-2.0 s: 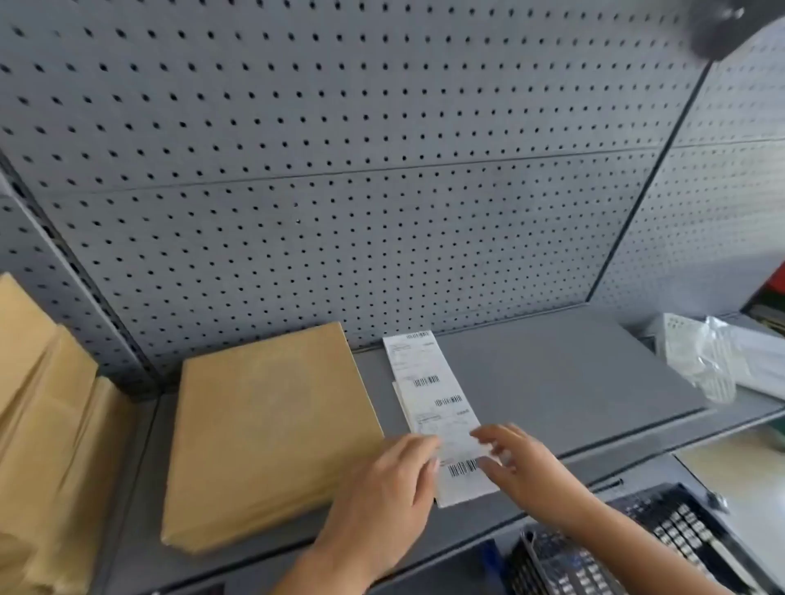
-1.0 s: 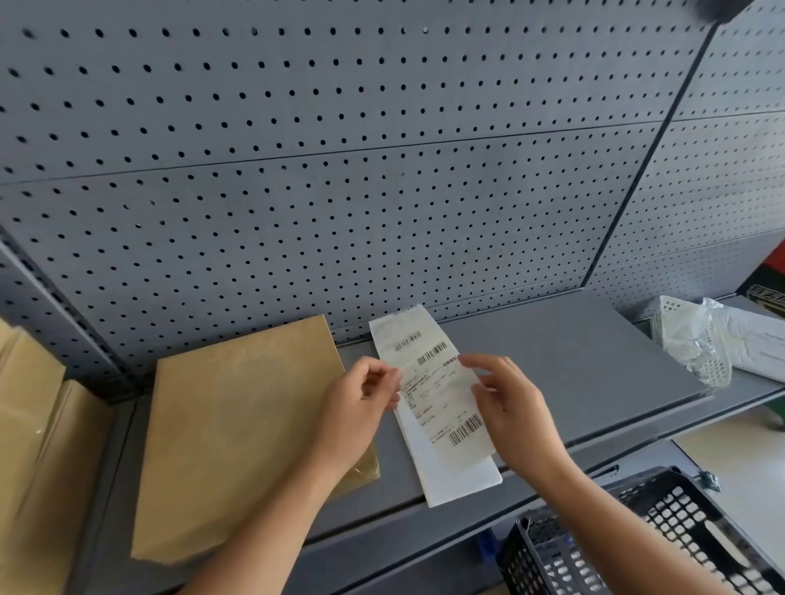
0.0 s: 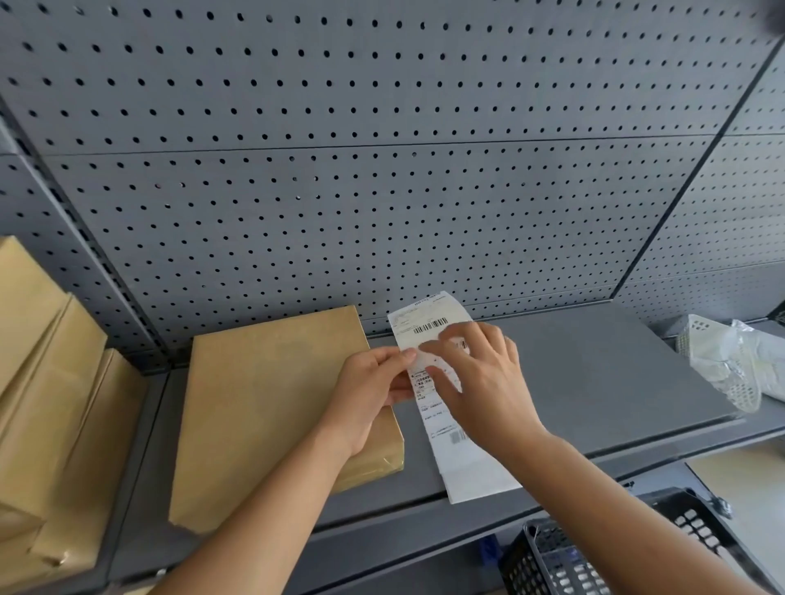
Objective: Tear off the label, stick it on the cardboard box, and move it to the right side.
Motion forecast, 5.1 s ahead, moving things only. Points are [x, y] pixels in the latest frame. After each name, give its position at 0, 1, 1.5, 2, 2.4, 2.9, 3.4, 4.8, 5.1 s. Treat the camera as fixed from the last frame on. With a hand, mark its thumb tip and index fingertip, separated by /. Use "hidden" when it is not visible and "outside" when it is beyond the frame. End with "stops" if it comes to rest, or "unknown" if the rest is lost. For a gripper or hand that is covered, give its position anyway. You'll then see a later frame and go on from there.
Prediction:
white shipping label: [442, 393] [440, 401] [442, 395] [438, 401] [443, 404] [433, 401] [476, 359] [337, 370] [293, 379]
white shipping label: [426, 309] [440, 326] [435, 323] [435, 320] [440, 317] [445, 314] [438, 313] [427, 354] [427, 354]
white label backing strip: [442, 383] [442, 382] [441, 378] [440, 380] [445, 378] [451, 367] [450, 365] [422, 425] [422, 425]
left hand: [411, 354]/[425, 360] [414, 352]/[428, 360] [416, 353]/[427, 361] [415, 351]/[425, 365] [422, 337]/[436, 362] [433, 356]/[435, 373] [430, 366]/[442, 373] [311, 344]/[320, 346] [253, 354]/[269, 357]
right hand: [435, 368]/[429, 346] [446, 367]/[432, 362] [441, 361]/[431, 357] [433, 363]/[431, 365] [456, 351]/[449, 352] [470, 355]/[461, 353] [547, 301]/[521, 299] [353, 286]/[330, 241] [333, 338]/[326, 330]

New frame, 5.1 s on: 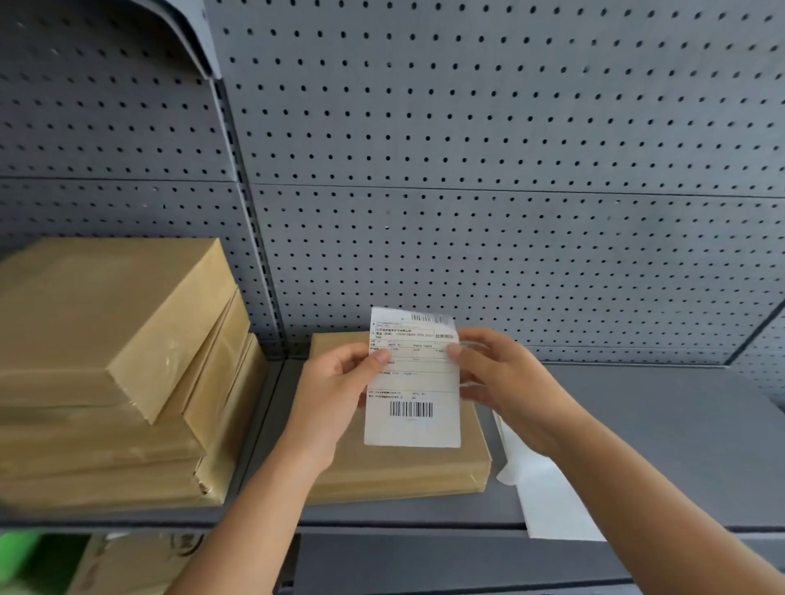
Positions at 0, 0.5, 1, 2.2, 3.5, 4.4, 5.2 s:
brown cardboard box: [392, 420] [392, 420] [392, 420] [392, 420] [392, 420] [388, 412] [617, 397]
white shipping label: [413, 378] [385, 385] [387, 395] [386, 396] [383, 397] [387, 398] [622, 373]
left hand: [381, 351]/[392, 356] [359, 370]/[363, 374] [365, 381]/[350, 366] [360, 373]/[351, 343] [382, 453]/[384, 404] [333, 419]/[331, 412] [568, 395]/[554, 385]
right hand: [448, 349]/[440, 342] [414, 367]/[411, 361] [412, 377]/[416, 357] [403, 381]/[409, 352] [393, 459]/[391, 424] [452, 421]/[454, 411] [720, 393]/[713, 386]

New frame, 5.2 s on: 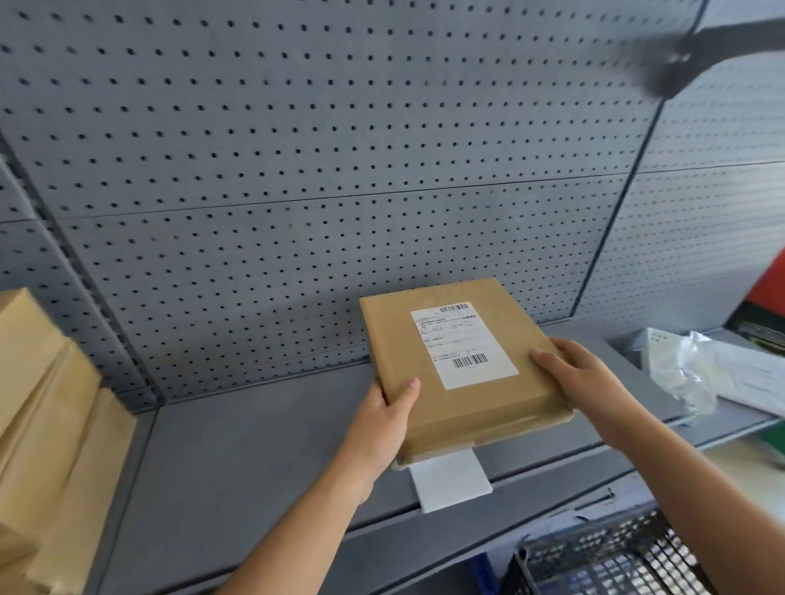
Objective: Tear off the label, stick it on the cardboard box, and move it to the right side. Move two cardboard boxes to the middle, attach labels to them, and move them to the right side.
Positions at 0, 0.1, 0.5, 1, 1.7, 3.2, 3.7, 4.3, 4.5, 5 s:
brown cardboard box: [464, 366] [497, 359] [562, 351] [563, 360] [538, 363] stops
brown cardboard box: [24, 350] [24, 350] [24, 350] [24, 350] [24, 350] outside [147, 375] [255, 420] [260, 431] [265, 431]
white shipping label: [461, 345] [498, 341] [566, 338] [567, 349] [550, 350] stops
left hand: [420, 374]/[414, 368] [455, 370]/[447, 366] [530, 361]/[516, 356] [543, 381]/[508, 375] [311, 289]/[296, 274] outside [21, 390]/[33, 414] [174, 442]/[169, 464] [187, 458]/[176, 477] [199, 460]/[172, 457]
right hand: [537, 343]/[538, 338] [566, 336]/[568, 333] [630, 338]/[623, 336] [622, 355]/[621, 351] [415, 295]/[410, 281] outside [263, 329]/[253, 306] [331, 395]/[323, 369] [333, 410]/[322, 385] [356, 401]/[356, 383]

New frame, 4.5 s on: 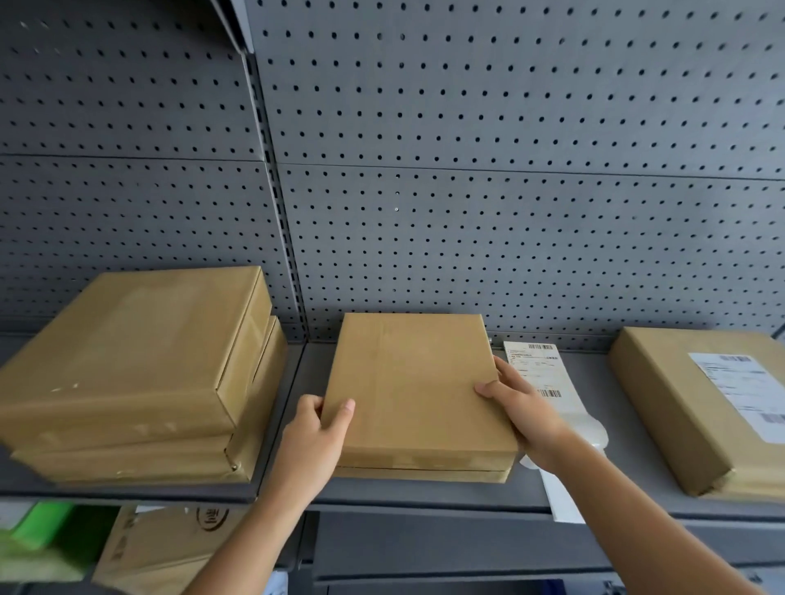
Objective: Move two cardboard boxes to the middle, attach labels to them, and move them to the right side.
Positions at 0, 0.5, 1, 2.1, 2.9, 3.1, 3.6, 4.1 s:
white shipping label: [540, 372] [540, 372] [540, 372] [545, 351] [554, 392] [558, 396] [560, 407] [560, 414]
white label backing strip: [567, 423] [567, 423] [567, 423] [582, 409] [570, 458] [574, 460] [594, 464] [594, 480]
left hand: [350, 395]/[334, 409] [358, 400]/[331, 390] [532, 369]/[531, 351] [542, 342]/[557, 355] [553, 379]/[558, 346] [551, 366]/[565, 355] [549, 355]/[558, 365] [548, 361]/[548, 369]
right hand: [480, 389]/[472, 361] [505, 387]/[503, 369] [587, 433]/[598, 398] [640, 433]/[621, 414] [580, 355]/[577, 331] [576, 354]/[567, 339] [580, 364]/[565, 354] [565, 374]/[559, 366]

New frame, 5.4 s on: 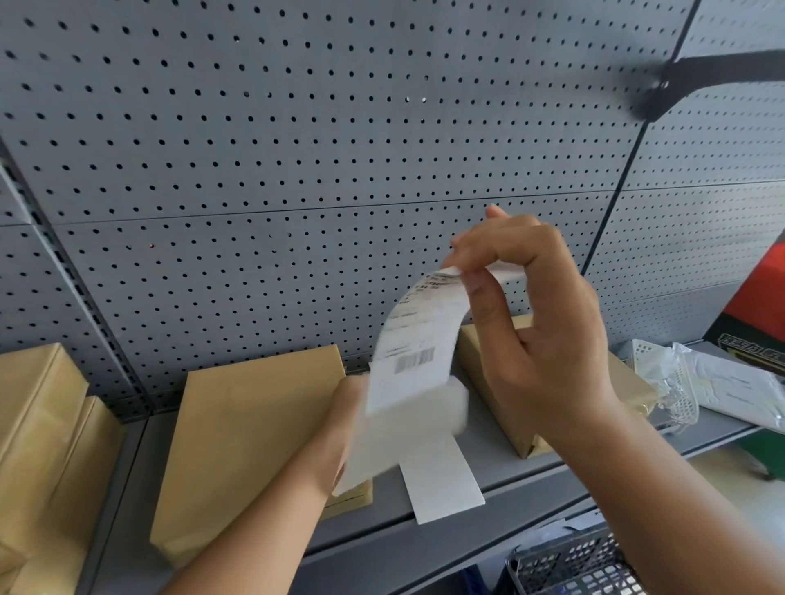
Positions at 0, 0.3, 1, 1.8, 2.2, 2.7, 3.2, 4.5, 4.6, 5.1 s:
white shipping label: [420, 337] [427, 351] [334, 392] [267, 424] [269, 420] [268, 425] [268, 427] [261, 426] stops
white label backing strip: hidden [447, 453] [432, 426] stops
right hand: [483, 274]/[470, 268] [464, 265]/[455, 256] [324, 327]/[305, 309] [300, 388]/[294, 388] [300, 385]/[299, 376] [299, 391]/[296, 384] [281, 395]/[276, 378] [279, 437]/[284, 398] [295, 431]/[303, 392] [250, 497]/[254, 442]

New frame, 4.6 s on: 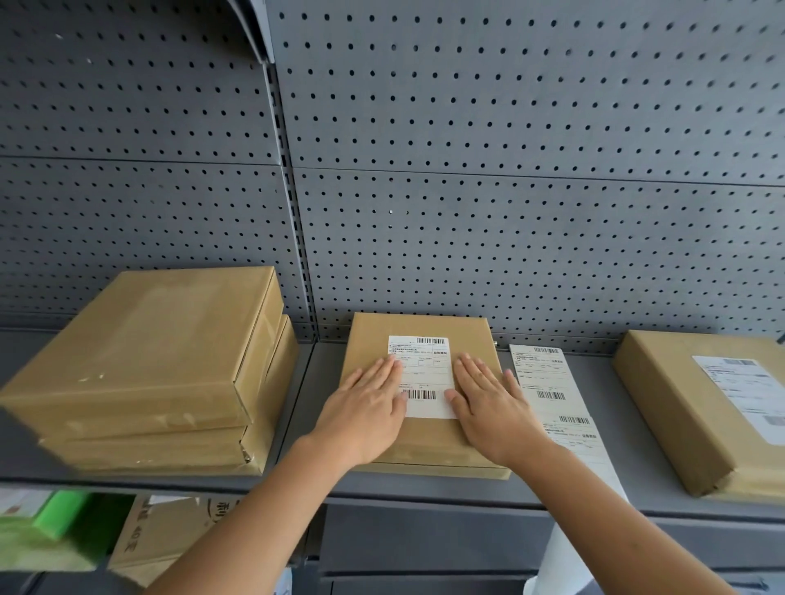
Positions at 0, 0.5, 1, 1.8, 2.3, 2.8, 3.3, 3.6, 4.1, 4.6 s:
brown cardboard box: [422, 390] [422, 390] [422, 390] [450, 380] [658, 337] outside [761, 377] [761, 374] [761, 374] hidden
white shipping label: [421, 375] [421, 375] [421, 375] [446, 366] [661, 317] outside outside outside outside hidden
left hand: [405, 389]/[399, 354] [412, 435]/[412, 385] [354, 412]/[331, 375] [394, 377]/[392, 363] [599, 327]/[595, 311] [770, 357]/[743, 352] [752, 364]/[698, 356] [712, 337]/[659, 324] [436, 259]/[416, 245] [82, 309]/[70, 301]
right hand: [450, 389]/[458, 356] [419, 434]/[416, 388] [495, 425]/[508, 385] [507, 388]/[504, 378] outside/[772, 338] outside outside outside [594, 270]/[585, 256] [294, 283]/[296, 265]

